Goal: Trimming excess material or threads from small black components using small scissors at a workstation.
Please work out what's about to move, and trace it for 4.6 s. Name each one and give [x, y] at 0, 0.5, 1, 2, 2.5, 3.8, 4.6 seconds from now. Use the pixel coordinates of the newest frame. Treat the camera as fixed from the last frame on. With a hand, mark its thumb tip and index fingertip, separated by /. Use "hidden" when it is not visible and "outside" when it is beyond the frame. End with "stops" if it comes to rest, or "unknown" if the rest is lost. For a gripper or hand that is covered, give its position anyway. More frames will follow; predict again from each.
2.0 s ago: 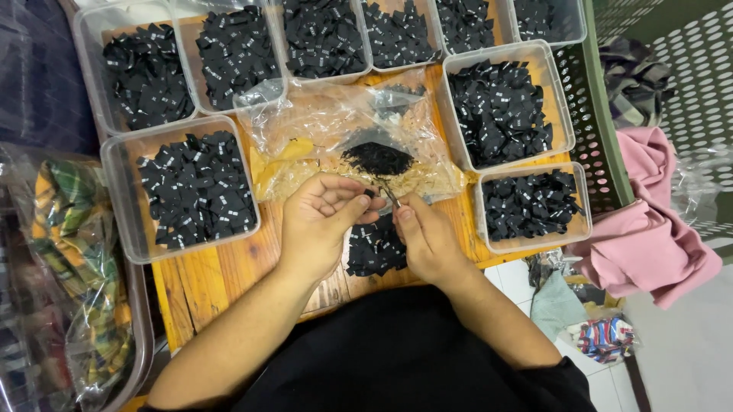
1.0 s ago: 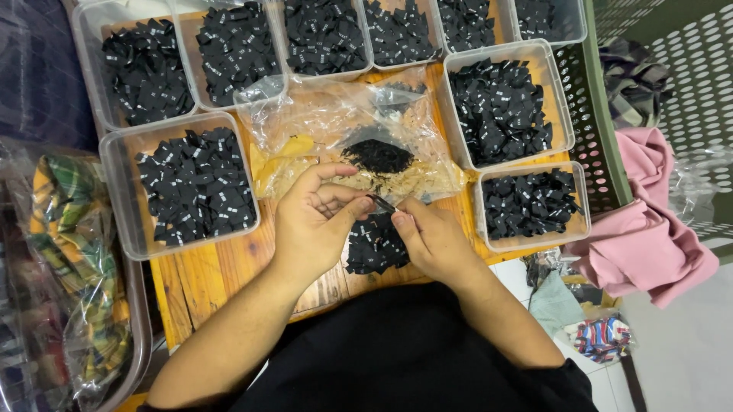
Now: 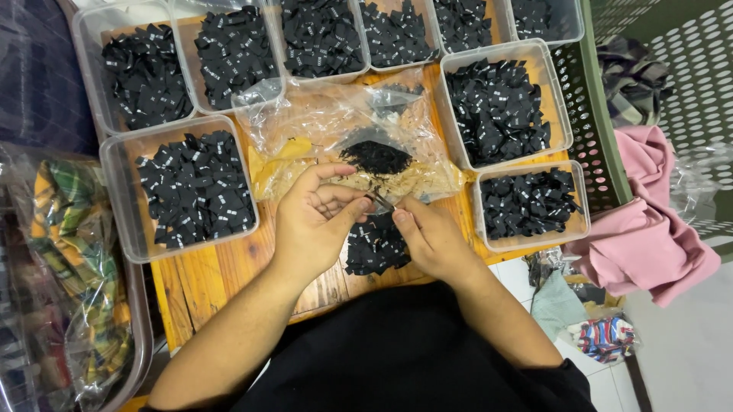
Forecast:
small thread snips with pink grip: [391, 207] [386, 210] [385, 211] [400, 197] [411, 202] [422, 206] [417, 217]
small black fabric label: [372, 204] [374, 210] [374, 210] [368, 201] [316, 196] hidden hidden
left hand: [366, 203]/[353, 169] [367, 210]/[357, 172] [365, 213]/[357, 174] [350, 200]/[357, 172] [317, 203]/[299, 170] [363, 246]/[368, 237] [370, 237]/[373, 228]
right hand: [401, 210]/[396, 222] [394, 213]/[393, 220] [394, 215]/[393, 223] [416, 198]/[401, 221] [419, 202]/[402, 221] [430, 208]/[414, 227] [394, 237]/[394, 218]

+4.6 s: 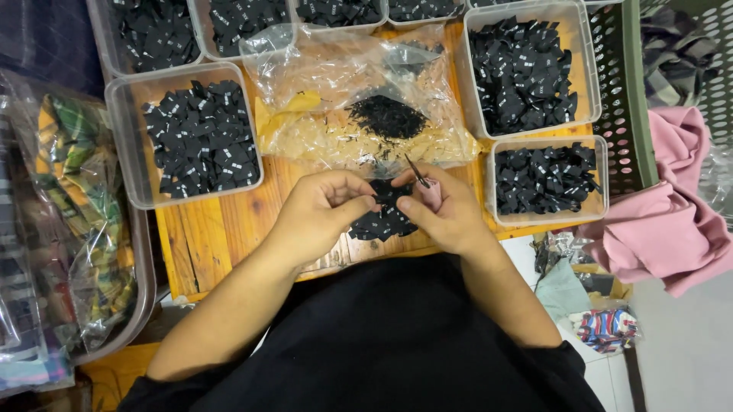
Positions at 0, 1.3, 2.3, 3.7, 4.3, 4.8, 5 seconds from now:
small thread snips with pink grip: [425, 184] [403, 181] [397, 176] [400, 173] [397, 175] [406, 167] [431, 167]
small black fabric label: [383, 198] [384, 169] [386, 166] [384, 166] [385, 169] [383, 164] [390, 173]
left hand: [374, 200]/[377, 191] [379, 170]/[384, 164] [379, 164]/[383, 161] [374, 166]/[381, 161] [376, 166]/[381, 162] [373, 164]/[381, 159] [382, 177]/[390, 160]
right hand: [399, 203]/[400, 183] [415, 184]/[395, 202] [407, 178]/[395, 189] [409, 174]/[401, 186] [405, 178]/[401, 188] [416, 170]/[406, 185] [406, 170]/[406, 159]

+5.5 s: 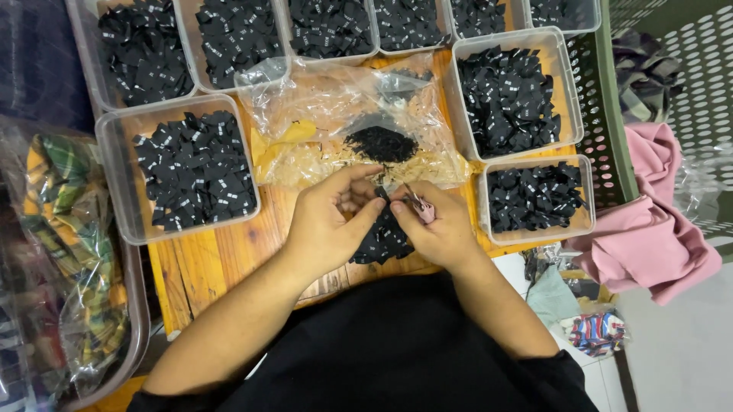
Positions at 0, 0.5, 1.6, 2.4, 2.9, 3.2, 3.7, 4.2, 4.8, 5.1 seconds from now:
small thread snips with pink grip: [419, 205] [427, 193] [393, 202] [393, 201] [391, 198] [401, 192] [410, 189] [418, 192] [423, 197] [429, 199]
small black fabric label: [384, 196] [389, 200] [378, 191] [383, 194] [383, 191] [381, 186] [372, 179] [372, 193] [195, 175] hidden
left hand: [380, 202]/[379, 169] [382, 206]/[380, 156] [372, 190]/[374, 181] [379, 194]/[379, 186] [378, 190]/[379, 184] [377, 190]/[379, 183] [358, 182]/[371, 172] [368, 196]/[368, 181] [197, 178]/[182, 170] [298, 201]/[308, 209]
right hand: [393, 201]/[392, 195] [397, 197]/[394, 188] [400, 205]/[390, 208] [401, 203]/[390, 206] [401, 200]/[392, 212] [415, 194]/[400, 212] [425, 192]/[406, 211] [429, 194]/[413, 212] [429, 204]/[417, 218] [432, 205]/[418, 216]

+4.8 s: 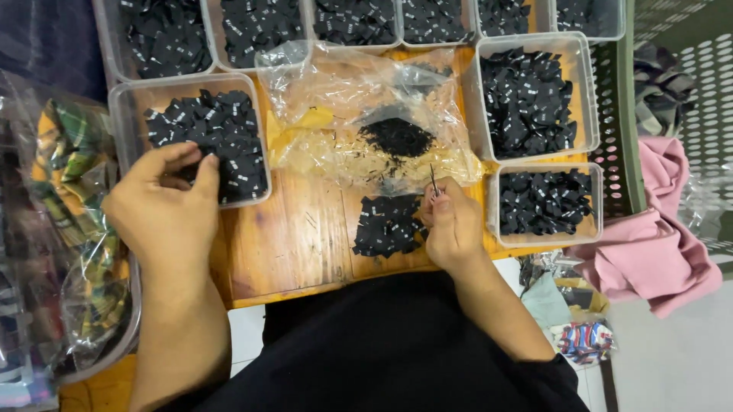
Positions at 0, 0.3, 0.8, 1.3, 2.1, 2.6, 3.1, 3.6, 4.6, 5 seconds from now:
small thread snips with pink grip: [436, 191] [442, 193] [440, 201] [428, 208] [446, 204] [447, 199] [440, 196] [440, 199] [404, 204] [400, 203]
left hand: [208, 154]/[194, 145] [312, 184]/[320, 195] [368, 215]/[371, 207] [371, 224]/[378, 218] [399, 219]/[400, 202] [394, 208]/[399, 195] [400, 212]/[399, 190] [396, 198]/[399, 186] [386, 195]/[390, 189] [386, 192]/[389, 188]
right hand: [442, 198]/[427, 212] [446, 199]/[429, 210] [451, 205]/[426, 219] [403, 223]/[407, 208] [407, 210]/[408, 205] [410, 203]/[407, 195] [405, 201]/[404, 196] [411, 200]/[405, 196] [411, 207]/[397, 210] [410, 206]/[395, 215]

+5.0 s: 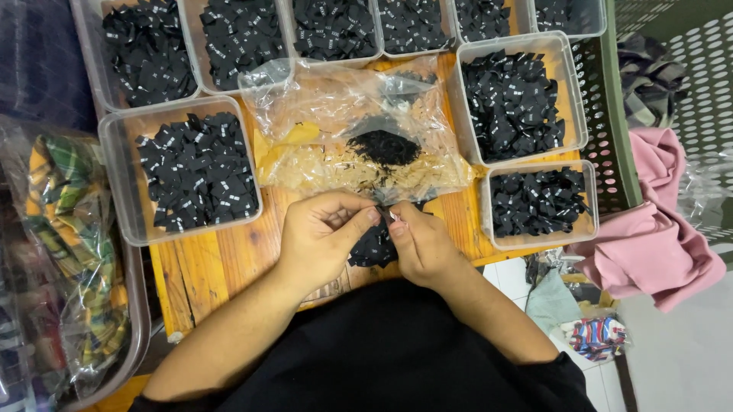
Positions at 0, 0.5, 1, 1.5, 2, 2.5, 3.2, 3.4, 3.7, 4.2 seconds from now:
small thread snips with pink grip: [392, 215] [387, 212] [385, 209] [398, 200] [389, 208] [385, 209] [403, 197] [405, 197] [408, 198] [402, 201]
small black fabric label: [380, 211] [377, 205] [375, 202] [372, 197] [372, 202] [372, 202] [370, 201] [370, 206] [363, 196] [372, 206]
left hand: [374, 206]/[378, 202] [371, 202]/[374, 198] [369, 199]/[372, 197] [367, 199]/[372, 188] [365, 200]/[370, 194] [366, 202]/[371, 197] [369, 212]/[377, 187] [371, 216]/[377, 198] [365, 204]/[362, 180] [368, 208]/[366, 198]
right hand: [401, 218]/[388, 226] [398, 214]/[385, 227] [392, 212]/[387, 224] [409, 202]/[395, 217] [395, 211]/[386, 218] [393, 211]/[389, 220] [420, 198]/[404, 226] [421, 199]/[405, 225] [424, 197]/[408, 223] [414, 203]/[397, 228]

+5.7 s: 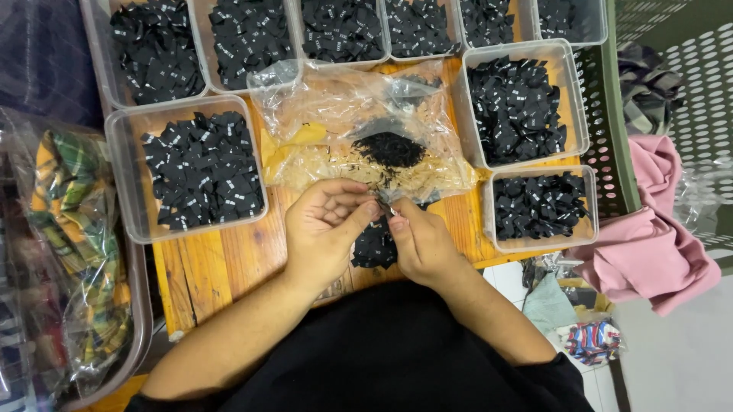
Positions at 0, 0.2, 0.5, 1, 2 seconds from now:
small thread snips with pink grip: [391, 211] [390, 210] [389, 208] [399, 201] [434, 201]
small black fabric label: [379, 204] [379, 203] [379, 200] [379, 196] [248, 182]
left hand: [372, 203]/[362, 184] [371, 202]/[361, 184] [372, 200]/[361, 185] [374, 198]/[364, 183] [240, 188]/[238, 179]
right hand: [398, 213]/[387, 224] [398, 213]/[388, 223] [398, 210]/[389, 223] [412, 203]/[399, 221] [447, 201]/[426, 225]

